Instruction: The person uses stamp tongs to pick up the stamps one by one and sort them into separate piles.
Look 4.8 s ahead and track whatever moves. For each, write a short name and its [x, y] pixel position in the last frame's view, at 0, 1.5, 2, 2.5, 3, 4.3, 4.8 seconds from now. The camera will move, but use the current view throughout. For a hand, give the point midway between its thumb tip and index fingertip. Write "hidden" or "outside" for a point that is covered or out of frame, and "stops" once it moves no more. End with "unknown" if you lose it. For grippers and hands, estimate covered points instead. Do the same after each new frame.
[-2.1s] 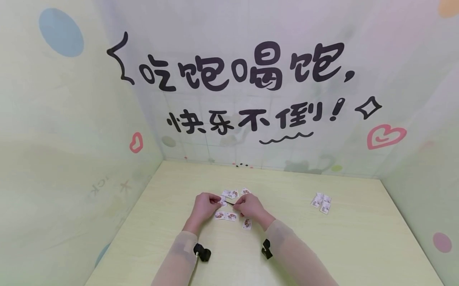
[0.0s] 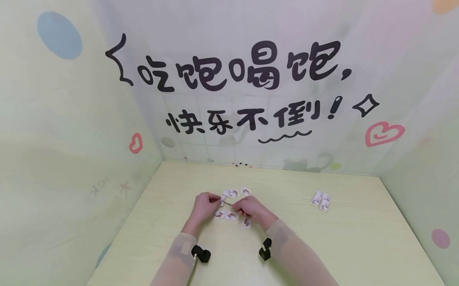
metal stamp tongs: [230, 205] [270, 207] [274, 209] [278, 209] [295, 210] [326, 214] [327, 214]
white stamp with purple print: [222, 201] [259, 200] [263, 202] [268, 201] [286, 201] [316, 204] [317, 204]
left hand: [214, 200] [220, 192] stops
right hand: [224, 207] [264, 210] [268, 212] [272, 212] [289, 213] [319, 218] [319, 218]

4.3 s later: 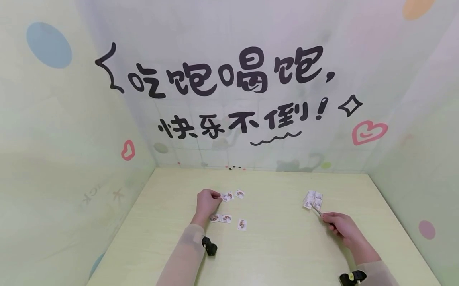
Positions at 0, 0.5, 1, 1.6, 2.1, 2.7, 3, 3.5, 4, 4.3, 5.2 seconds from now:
metal stamp tongs: [318, 212] [319, 212] [319, 212] [318, 212] [319, 211] [320, 213] [321, 212] [273, 201] [230, 196] stops
right hand: [311, 216] [312, 216] [312, 216] [312, 216] [311, 215] [313, 217] [314, 216] [268, 205] [224, 198] stops

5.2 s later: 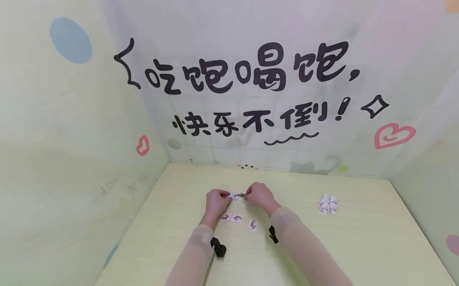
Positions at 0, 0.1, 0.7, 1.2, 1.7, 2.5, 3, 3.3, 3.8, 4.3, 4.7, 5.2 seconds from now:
metal stamp tongs: [242, 195] [243, 196] [243, 197] [244, 198] [241, 198] [254, 199] [296, 215] [295, 216] [295, 216] [295, 213] [295, 215] [295, 219]
white stamp with purple print: [235, 197] [235, 197] [235, 197] [235, 197] [234, 198] [245, 197] [286, 212] stops
left hand: [224, 196] [224, 196] [223, 196] [223, 196] [223, 196] [233, 194] [272, 209] [274, 212] [276, 211] [275, 212] [275, 212] [276, 216]
right hand: [237, 198] [238, 198] [237, 199] [240, 199] [237, 200] [250, 201] [291, 217] [291, 218] [290, 218] [290, 215] [290, 217] [290, 222]

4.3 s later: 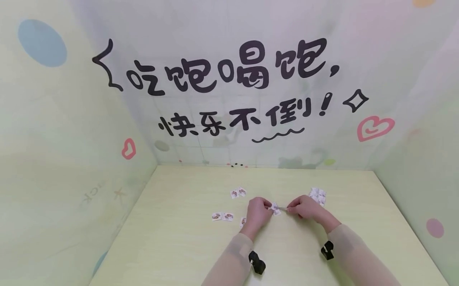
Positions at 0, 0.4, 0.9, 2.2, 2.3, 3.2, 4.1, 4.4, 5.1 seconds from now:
metal stamp tongs: [284, 209] [284, 210] [284, 214] [284, 216] [284, 216] [287, 215] [299, 216] [302, 216] [327, 212]
white stamp with purple print: [275, 209] [276, 209] [275, 210] [275, 210] [275, 210] [277, 210] [289, 209] [292, 209] [316, 204]
left hand: [265, 208] [265, 208] [266, 212] [265, 212] [265, 212] [255, 207] [238, 221] stops
right hand: [279, 211] [280, 212] [280, 217] [281, 218] [281, 218] [283, 218] [295, 219] [298, 219] [322, 215]

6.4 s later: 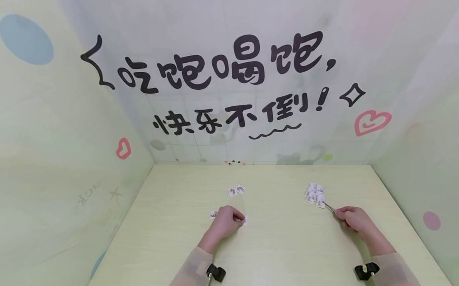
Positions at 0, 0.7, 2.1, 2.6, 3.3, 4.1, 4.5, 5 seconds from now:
metal stamp tongs: [331, 208] [332, 210] [334, 204] [299, 203] [262, 218] [256, 219] stops
right hand: [326, 213] [327, 213] [329, 206] [294, 207] [259, 221] [252, 223] stops

